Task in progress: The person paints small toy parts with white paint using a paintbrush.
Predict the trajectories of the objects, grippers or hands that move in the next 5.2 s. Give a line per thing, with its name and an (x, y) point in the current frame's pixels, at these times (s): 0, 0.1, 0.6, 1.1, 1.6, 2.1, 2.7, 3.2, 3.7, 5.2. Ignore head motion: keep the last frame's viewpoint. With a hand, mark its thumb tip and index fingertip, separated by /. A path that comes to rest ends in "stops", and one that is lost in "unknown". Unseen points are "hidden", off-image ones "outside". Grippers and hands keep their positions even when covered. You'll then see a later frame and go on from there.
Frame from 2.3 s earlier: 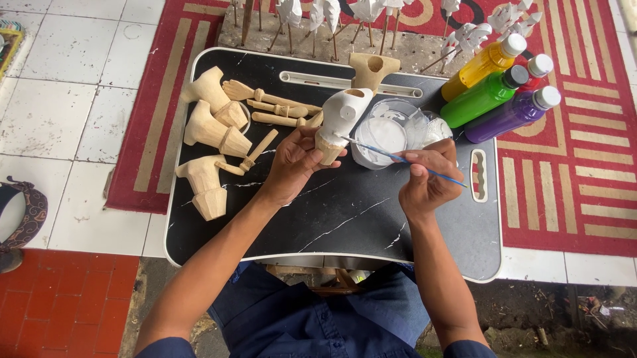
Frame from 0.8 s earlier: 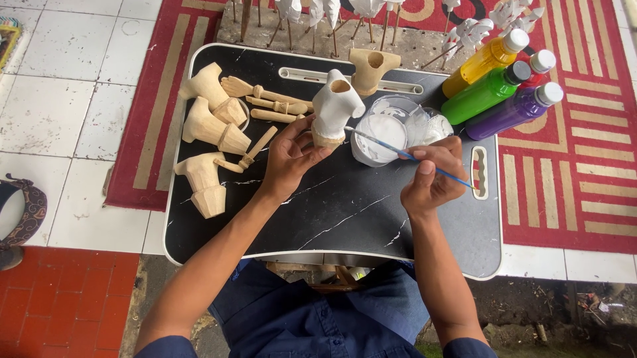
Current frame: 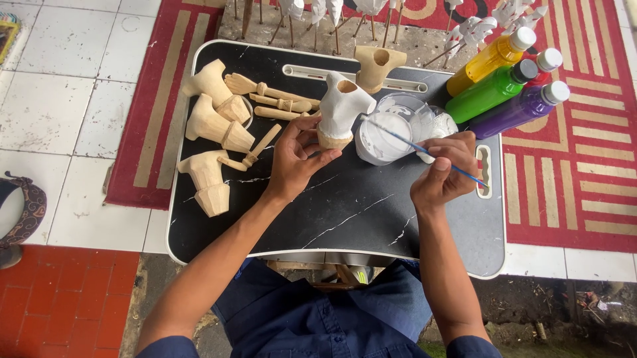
white-painted wooden puppet torso: (340, 109) (341, 110) (340, 111) (341, 115) (340, 115) (336, 115) (337, 116) (340, 120) stops
thin blue paintbrush: (425, 151) (420, 157) (418, 151) (411, 159) (414, 161) (415, 149) (413, 156) (414, 158) (422, 158) (422, 155)
left hand: (343, 153)/(324, 121) (343, 154)/(325, 123) (343, 154)/(324, 123) (345, 157)/(326, 127) (343, 157)/(323, 127) (343, 157)/(321, 130) (340, 157)/(327, 130) (335, 156)/(335, 128) (331, 155)/(339, 129) (326, 154)/(339, 134)
right hand: (443, 159)/(430, 148) (436, 165)/(424, 156) (428, 154)/(423, 149) (414, 164)/(410, 155) (422, 166)/(415, 159) (423, 152)/(418, 149) (423, 155)/(416, 151) (423, 158)/(415, 154) (438, 163)/(425, 156) (443, 157)/(426, 156)

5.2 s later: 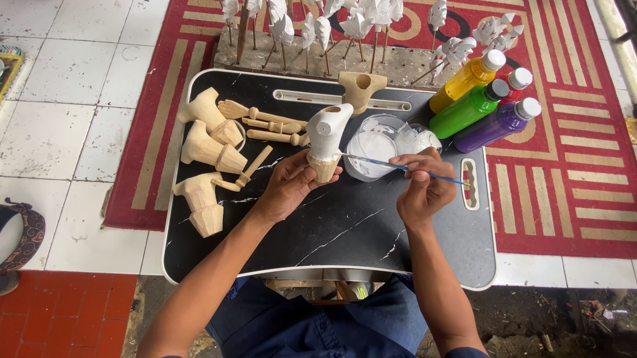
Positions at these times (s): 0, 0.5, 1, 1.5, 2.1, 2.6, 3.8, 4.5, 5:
white-painted wooden puppet torso: (326, 140) (325, 139) (329, 139) (325, 136) (327, 135) (326, 133) (318, 137) (318, 129) (321, 132)
thin blue paintbrush: (404, 168) (405, 164) (394, 181) (395, 186) (397, 177) (392, 183) (377, 184) (382, 183) (372, 179)
left hand: (315, 170)/(327, 150) (314, 169)/(326, 148) (318, 170)/(327, 146) (318, 169)/(323, 141) (322, 172)/(320, 141) (328, 172)/(312, 144) (331, 178)/(310, 151) (328, 168)/(307, 145) (332, 171)/(304, 143)
right hand: (423, 170)/(408, 169) (424, 166)/(410, 163) (400, 190)/(393, 181) (406, 196)/(394, 185) (409, 180)/(396, 175) (400, 187)/(388, 181) (386, 191)/(375, 182) (391, 190)/(382, 181) (376, 186)/(369, 178)

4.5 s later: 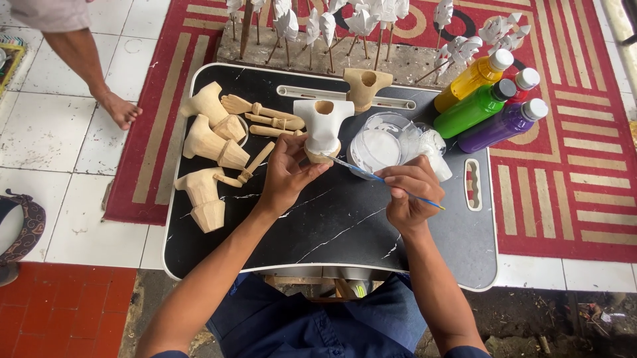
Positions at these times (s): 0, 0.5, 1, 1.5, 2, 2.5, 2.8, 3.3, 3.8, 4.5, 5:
right hand: (395, 190)/(386, 181) (380, 185)/(373, 177) (382, 185)/(375, 175) (386, 180)/(379, 172) (387, 177)/(381, 175) (393, 179)/(389, 177) (396, 182)/(389, 182) (395, 176)/(388, 178) (400, 181)/(391, 180) (393, 173)/(387, 171) (403, 172)/(396, 167)

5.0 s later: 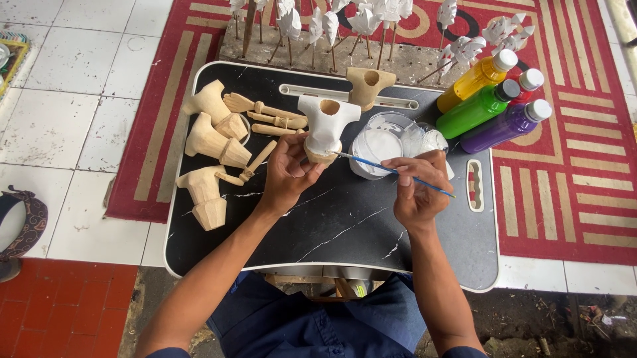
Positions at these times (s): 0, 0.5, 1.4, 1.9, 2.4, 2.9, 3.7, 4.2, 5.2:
thin blue paintbrush: (396, 173) (399, 166) (398, 169) (390, 174) (382, 179) (389, 173) (391, 167) (399, 168) (400, 171)
right hand: (405, 172)/(397, 167) (411, 165)/(403, 162) (411, 169)/(395, 168) (401, 174)/(387, 172) (390, 183)/(377, 177) (399, 176)/(387, 170) (404, 171)/(391, 165) (415, 167)/(399, 164) (412, 173)/(395, 169)

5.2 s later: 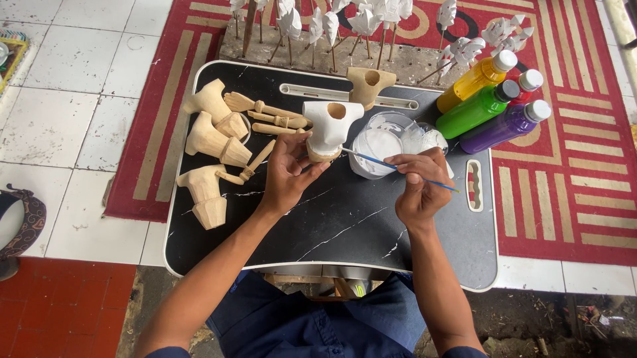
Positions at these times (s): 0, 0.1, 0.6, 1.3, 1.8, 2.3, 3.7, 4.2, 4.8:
white-painted wooden puppet torso: (329, 128) (328, 128) (327, 128) (329, 128) (332, 129) (325, 125) (317, 123) stops
thin blue paintbrush: (401, 170) (398, 172) (389, 177) (388, 175) (377, 179) (380, 182) (375, 175) (382, 173) (377, 176)
right hand: (413, 172)/(397, 168) (410, 173)/(394, 169) (401, 182)/(386, 176) (401, 180)/(387, 174) (387, 190)/(374, 179) (389, 194)/(378, 183) (378, 185)/(372, 178) (386, 175)/(381, 173) (382, 177)/(376, 177)

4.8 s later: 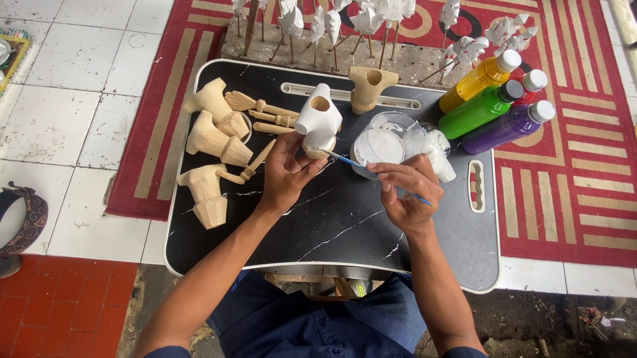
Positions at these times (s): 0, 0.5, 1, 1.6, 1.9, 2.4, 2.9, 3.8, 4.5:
thin blue paintbrush: (378, 176) (379, 180) (383, 174) (383, 179) (384, 175) (387, 176) (384, 174) (381, 176) (392, 169)
right hand: (383, 177)/(376, 177) (381, 181)/(375, 180) (388, 175)/(382, 173) (384, 179)/(378, 177) (389, 175)/(384, 173) (394, 181)/(388, 174) (388, 177)/(388, 170) (386, 182)/(385, 175) (399, 175)/(396, 169)

